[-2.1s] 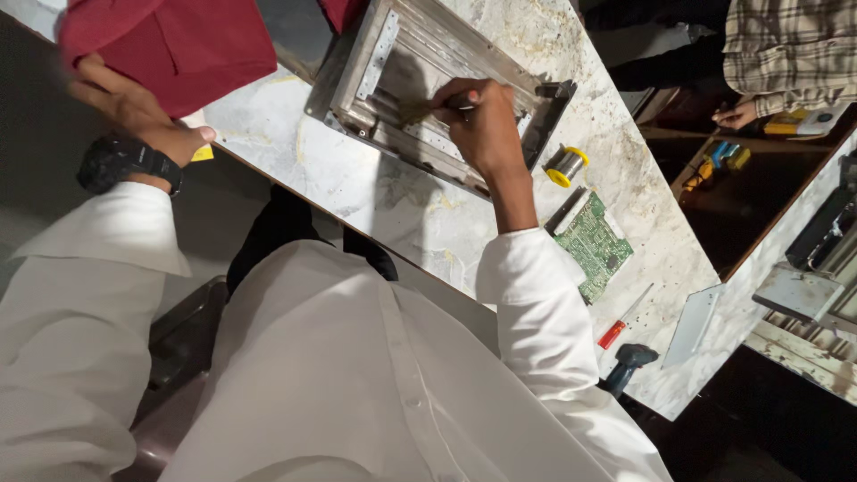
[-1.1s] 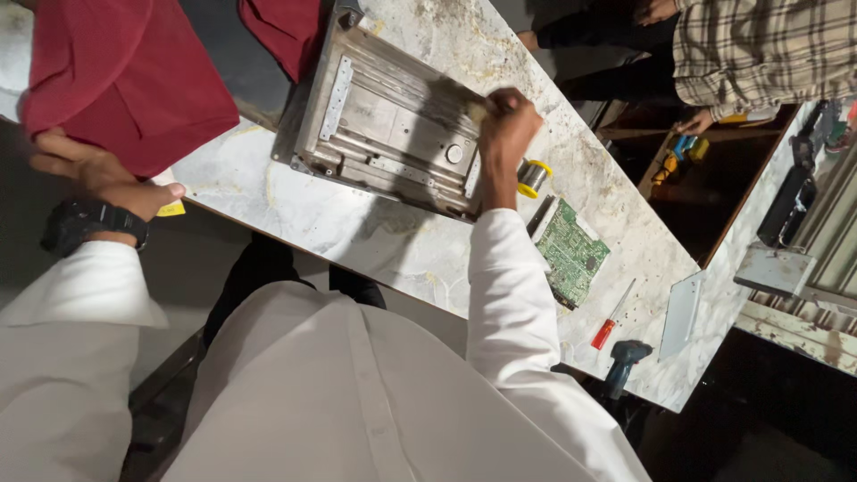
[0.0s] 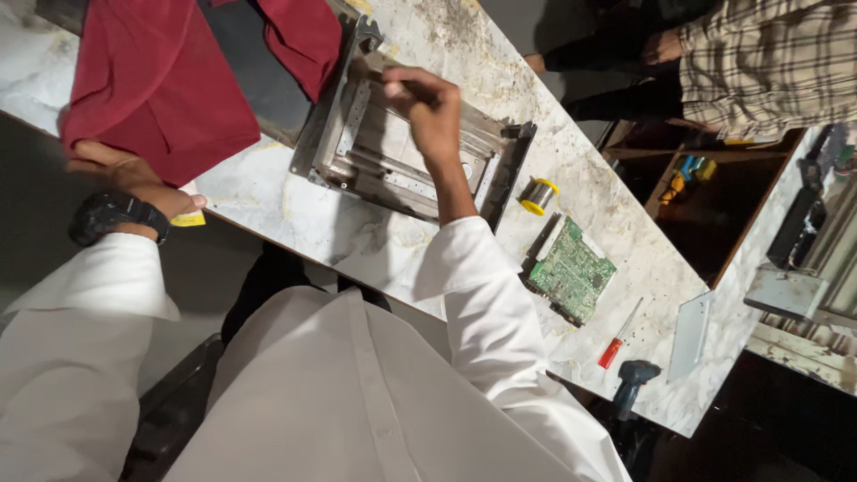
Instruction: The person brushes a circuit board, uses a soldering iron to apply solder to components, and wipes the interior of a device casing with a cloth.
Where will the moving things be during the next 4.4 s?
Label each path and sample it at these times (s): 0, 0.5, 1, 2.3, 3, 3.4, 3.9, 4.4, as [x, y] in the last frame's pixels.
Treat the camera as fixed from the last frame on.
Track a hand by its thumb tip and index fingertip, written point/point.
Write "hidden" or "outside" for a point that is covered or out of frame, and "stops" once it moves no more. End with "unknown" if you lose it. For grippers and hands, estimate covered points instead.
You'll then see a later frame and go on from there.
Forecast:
small red-handled brush: [398, 83] [396, 69] [369, 87] [497, 144] [511, 126] [437, 113] [516, 156] [528, 157]
left hand: [198, 205]/[98, 169] [197, 205]/[77, 159] [197, 207]/[70, 153] [190, 199]/[156, 187] [183, 193]/[99, 155] [206, 202]/[100, 153] [192, 199]/[146, 180] [188, 198]/[151, 176]
right hand: [414, 89]/[411, 75] [391, 76]/[389, 60] [364, 84]/[368, 78] [502, 145]/[501, 135] [504, 120]/[507, 114] [431, 111]/[429, 105] [520, 162]/[519, 152] [532, 159]/[535, 152]

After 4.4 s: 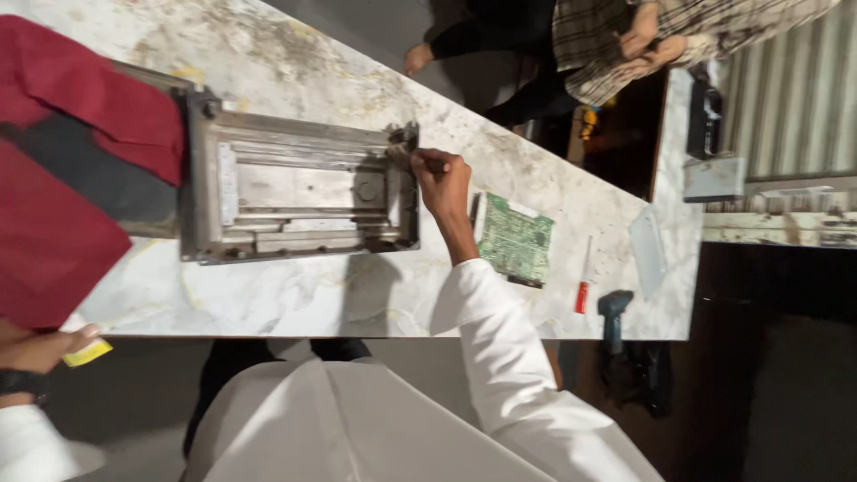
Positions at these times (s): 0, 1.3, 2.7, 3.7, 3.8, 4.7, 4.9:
small red-handled brush: [412, 159] [427, 209] [414, 232] [428, 209] [404, 219] [418, 218] [391, 215]
left hand: [118, 328]/[75, 322] [129, 323]/[75, 332] [135, 325]/[73, 335] [130, 333]/[83, 344] [134, 333]/[83, 341] [132, 335]/[16, 335] [141, 335]/[75, 332]
right hand: [416, 160]/[417, 152] [425, 193]/[426, 194] [423, 215]/[417, 217] [433, 196]/[427, 203] [423, 201]/[416, 212] [420, 208]/[418, 207] [407, 210]/[405, 208]

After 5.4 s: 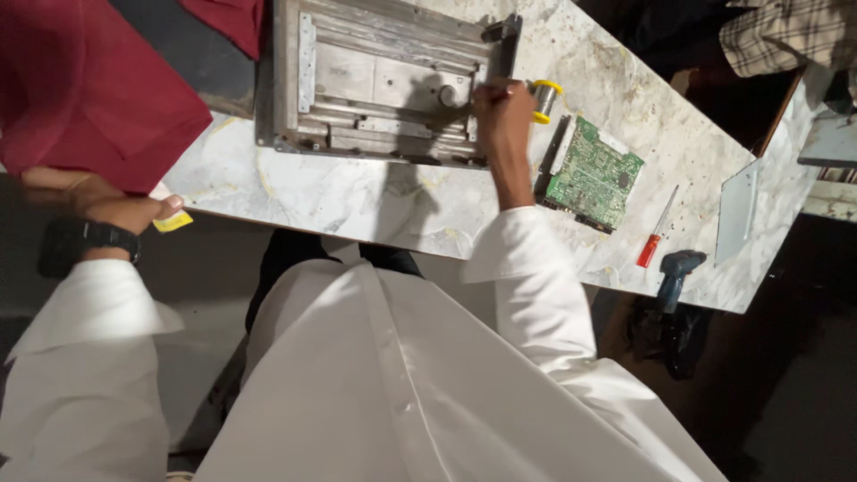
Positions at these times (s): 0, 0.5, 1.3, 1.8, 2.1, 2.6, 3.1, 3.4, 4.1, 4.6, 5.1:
small red-handled brush: [466, 107] [346, 111] [441, 19] [449, 26] [442, 8] outside outside outside [368, 24] [501, 43] [435, 8]
left hand: [176, 205]/[68, 184] [175, 202]/[52, 179] [105, 166]/[20, 161] [67, 101]/[11, 91] [64, 118]/[9, 90] [52, 114]/[6, 92] [59, 112]/[13, 92] [62, 112]/[8, 91] [54, 104]/outside [21, 92]/[5, 95] [29, 89]/outside
right hand: [480, 87]/[478, 91] [345, 98]/[348, 100] outside/[438, 7] [450, 3]/[456, 8] outside outside outside outside [368, 8]/[370, 23] [512, 33]/[502, 35] outside/[435, 8]

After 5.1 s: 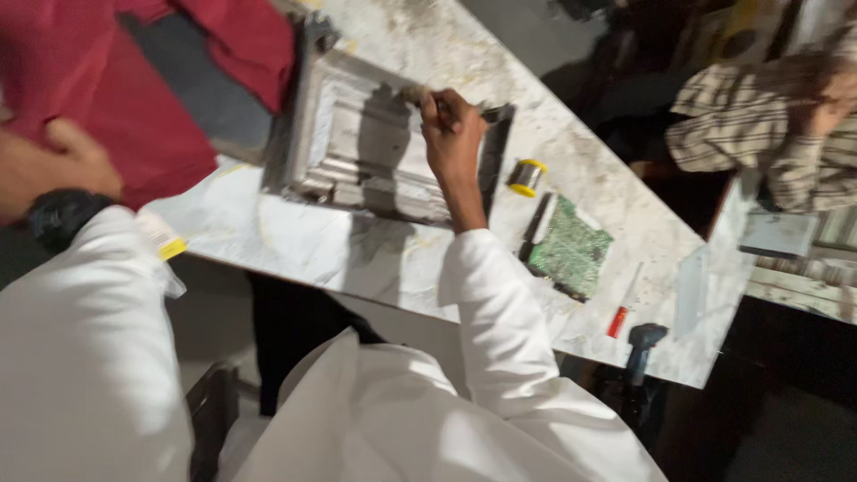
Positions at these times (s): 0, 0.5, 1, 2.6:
small red-handled brush: [431, 104] [330, 170] [356, 184] [478, 199]
left hand: [55, 157]/[21, 142] [66, 165]/[15, 144] [59, 160]/outside [45, 146]/[25, 156]
right hand: [430, 98]/[431, 104] [327, 162]/[323, 163] [352, 180]/[350, 179] [489, 208]/[491, 207]

